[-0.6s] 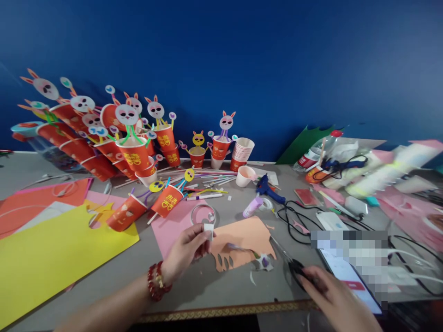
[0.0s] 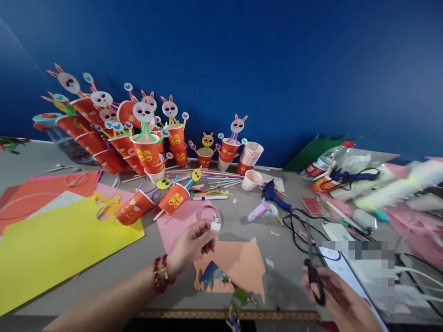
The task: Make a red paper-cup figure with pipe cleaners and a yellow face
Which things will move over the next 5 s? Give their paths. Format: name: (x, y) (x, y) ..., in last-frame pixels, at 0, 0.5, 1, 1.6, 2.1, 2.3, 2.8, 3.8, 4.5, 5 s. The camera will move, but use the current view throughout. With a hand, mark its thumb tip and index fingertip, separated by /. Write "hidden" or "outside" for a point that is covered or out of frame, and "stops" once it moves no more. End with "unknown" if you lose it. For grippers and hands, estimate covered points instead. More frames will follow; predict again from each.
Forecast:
black-handled scissors: (312, 267) (221, 234) (223, 231) (222, 231) (221, 230) (221, 231) (223, 230) (224, 233) stops
small white paper piece: (215, 226) (203, 210) (210, 211) (209, 212) (208, 212) (207, 212) (207, 213) (204, 211) (207, 217) (206, 215)
left hand: (218, 229)/(215, 236) (206, 212)/(202, 223) (214, 211)/(211, 222) (213, 213)/(209, 223) (211, 213)/(206, 223) (210, 213)/(204, 223) (208, 211)/(203, 222) (203, 206)/(200, 216) (206, 212)/(202, 220) (205, 210)/(201, 220)
right hand: (310, 279)/(305, 271) (223, 238)/(225, 244) (222, 236)/(220, 244) (221, 236)/(222, 248) (220, 235)/(224, 250) (220, 235)/(226, 251) (221, 236)/(228, 249) (223, 239)/(231, 250) (225, 240)/(232, 248) (225, 243)/(233, 248)

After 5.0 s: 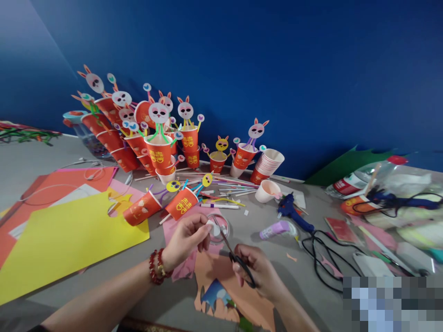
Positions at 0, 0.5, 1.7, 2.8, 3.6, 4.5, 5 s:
left hand: (213, 223)/(208, 232) (212, 221)/(207, 230) (219, 231)/(213, 242) (216, 229)/(209, 237) (213, 229)/(209, 235) (214, 230)/(209, 235) (218, 230)/(210, 238)

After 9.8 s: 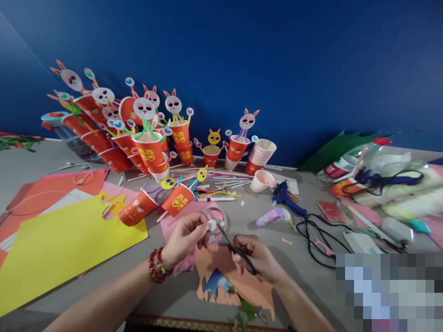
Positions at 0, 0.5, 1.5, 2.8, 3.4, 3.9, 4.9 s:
black-handled scissors: (233, 248) (233, 248) (235, 246) (224, 231) (225, 233) stops
small white paper piece: (212, 225) (212, 227) (211, 226) (218, 232) (219, 233) (217, 230) (216, 228)
left hand: (211, 221)/(206, 232) (212, 224)/(206, 234) (210, 222)/(205, 233) (217, 232)/(214, 237) (218, 233)/(215, 237) (214, 231)/(212, 234) (214, 228)/(212, 234)
right hand: (231, 257)/(239, 260) (232, 257)/(241, 260) (227, 252)/(244, 256) (230, 244)/(235, 232) (233, 248)/(237, 239) (234, 248)/(238, 245) (297, 287)/(297, 299)

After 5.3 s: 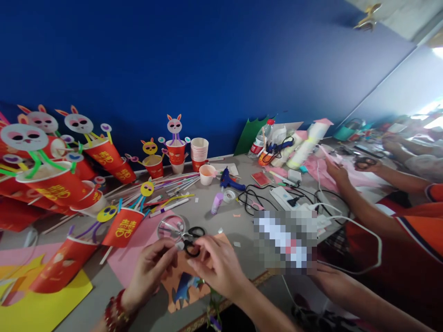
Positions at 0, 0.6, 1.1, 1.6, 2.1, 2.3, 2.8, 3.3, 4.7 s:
black-handled scissors: (187, 237) (187, 237) (187, 237) (187, 237) (186, 236) (185, 236) (181, 240) (191, 239) (186, 246)
small white paper piece: (180, 245) (179, 244) (182, 246) (177, 245) (171, 242) (173, 242) (175, 244) (170, 240) (162, 238)
left hand: (176, 248)/(177, 254) (176, 245)/(176, 251) (178, 248)/(179, 255) (175, 246)/(176, 255) (171, 240)/(171, 249) (172, 241)/(172, 250) (173, 244)/(174, 247) (168, 239)/(168, 245) (161, 235)/(163, 243)
right hand: (192, 259)/(194, 251) (253, 275)/(251, 272) (242, 254)/(240, 240) (181, 248)/(185, 254) (195, 245)/(193, 240) (194, 245)/(194, 240) (187, 250)/(186, 246) (183, 245)/(191, 248) (177, 252)/(189, 258)

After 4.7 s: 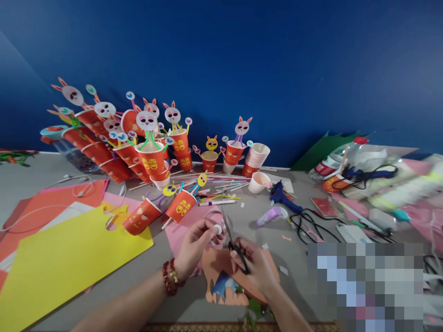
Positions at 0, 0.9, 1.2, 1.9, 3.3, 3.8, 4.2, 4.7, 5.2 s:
black-handled scissors: (233, 246) (239, 229) (236, 233) (228, 245) (253, 238) (260, 254) stops
small white paper piece: (217, 230) (225, 238) (223, 236) (212, 227) (217, 225) (218, 228) (225, 241) (224, 239) (229, 249)
shiny foil scrap with white back: (228, 285) (228, 285) (228, 285) (228, 285) (228, 285) (228, 285) (228, 285) (230, 289) (243, 255)
left hand: (218, 227)/(216, 234) (222, 234)/(222, 240) (225, 234)/(222, 241) (212, 224)/(210, 233) (216, 224)/(215, 232) (217, 226)/(216, 233) (225, 250)/(225, 256) (225, 245)/(225, 252) (226, 243)/(224, 249)
right hand: (227, 248)/(236, 260) (227, 235)/(232, 232) unknown

